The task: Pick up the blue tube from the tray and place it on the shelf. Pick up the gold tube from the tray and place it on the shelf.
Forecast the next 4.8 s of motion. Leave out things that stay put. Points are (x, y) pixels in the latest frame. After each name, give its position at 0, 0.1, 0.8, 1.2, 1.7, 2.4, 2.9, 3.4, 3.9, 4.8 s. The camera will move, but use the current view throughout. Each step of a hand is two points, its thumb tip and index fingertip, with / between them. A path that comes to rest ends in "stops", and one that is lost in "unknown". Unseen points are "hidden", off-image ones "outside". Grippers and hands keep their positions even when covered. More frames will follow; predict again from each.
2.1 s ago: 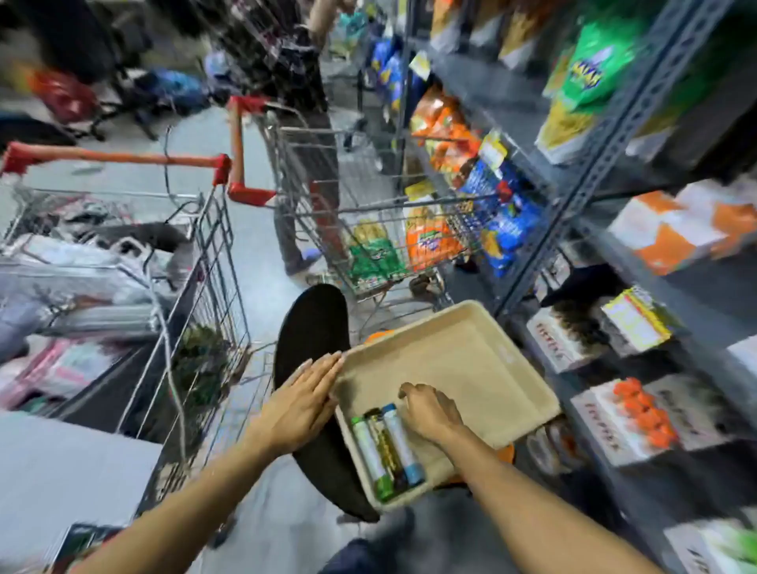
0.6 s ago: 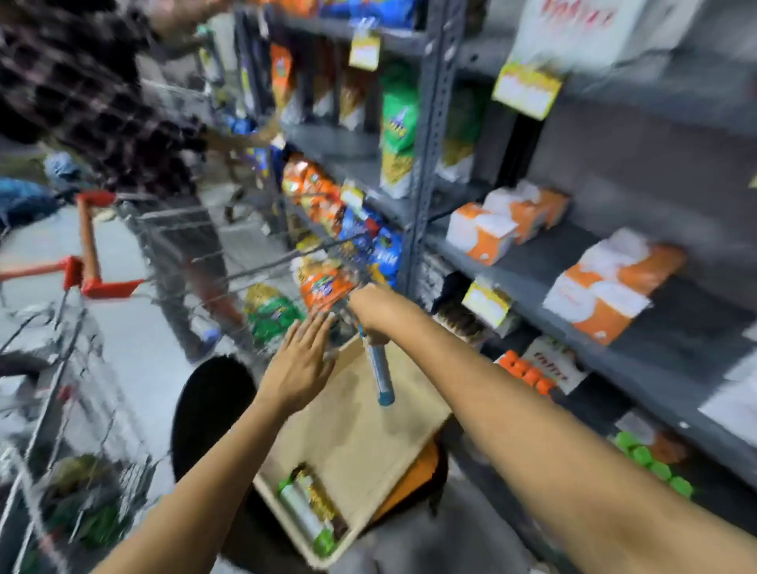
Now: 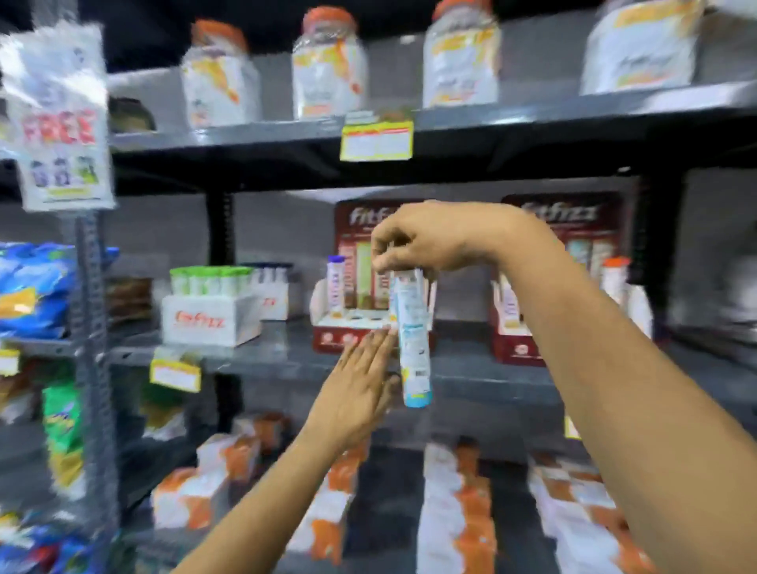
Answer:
blue tube: (413, 337) (470, 314) (588, 274) (586, 288) (583, 292) stops
left hand: (391, 380)/(389, 340) (441, 361)/(438, 318) (483, 360)/(467, 353) (477, 360)/(470, 358) (478, 360)/(468, 358) (431, 378)/(417, 340) outside/(56, 525) outside outside outside
right hand: (369, 266)/(380, 272) (435, 247)/(436, 249) (598, 238)/(562, 218) (599, 255)/(560, 239) (598, 260)/(555, 234) (468, 277)/(468, 252) (103, 524)/(119, 484) outside outside outside

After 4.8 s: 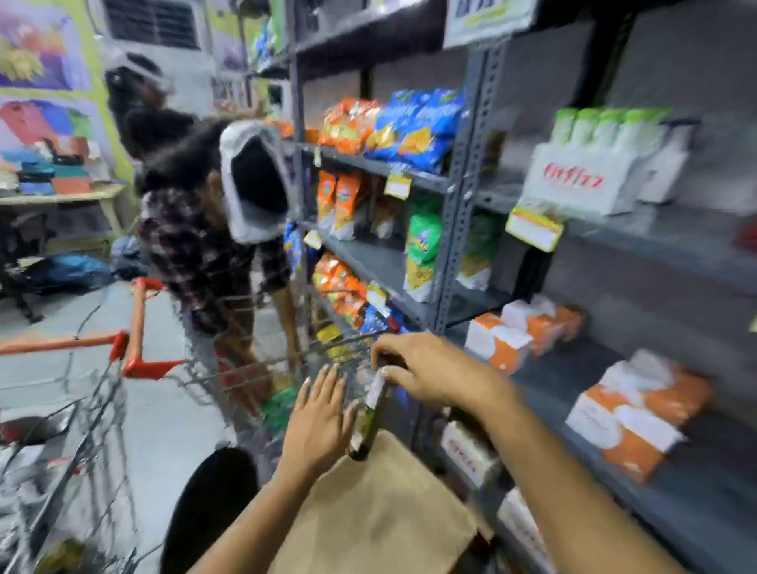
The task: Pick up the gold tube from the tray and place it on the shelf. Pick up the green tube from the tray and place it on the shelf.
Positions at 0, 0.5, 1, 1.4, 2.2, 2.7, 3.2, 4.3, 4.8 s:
gold tube: (368, 418) outside outside outside outside outside stops
left hand: (355, 399)/(341, 377) (678, 259)/(665, 229) (750, 234)/(720, 207) (744, 239)/(709, 232) (744, 239)/(709, 240) (671, 250)/(659, 206) (382, 408)/(371, 370) outside/(218, 547) outside/(216, 550)
right hand: (379, 368)/(378, 363) (755, 91)/outside outside outside outside outside (392, 385)/(400, 381) outside outside

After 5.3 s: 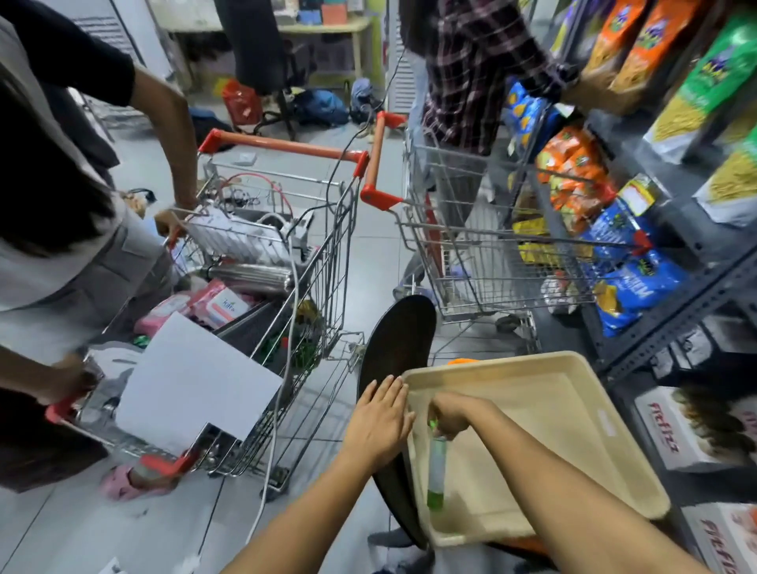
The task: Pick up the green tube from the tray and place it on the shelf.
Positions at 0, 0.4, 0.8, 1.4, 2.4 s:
green tube: (436, 465) (516, 364) outside hidden hidden
left hand: (414, 407)/(406, 375) (457, 353)/(461, 313) (726, 315)/(753, 265) unknown
right hand: (440, 434)/(437, 426) (548, 347)/(519, 340) outside unknown

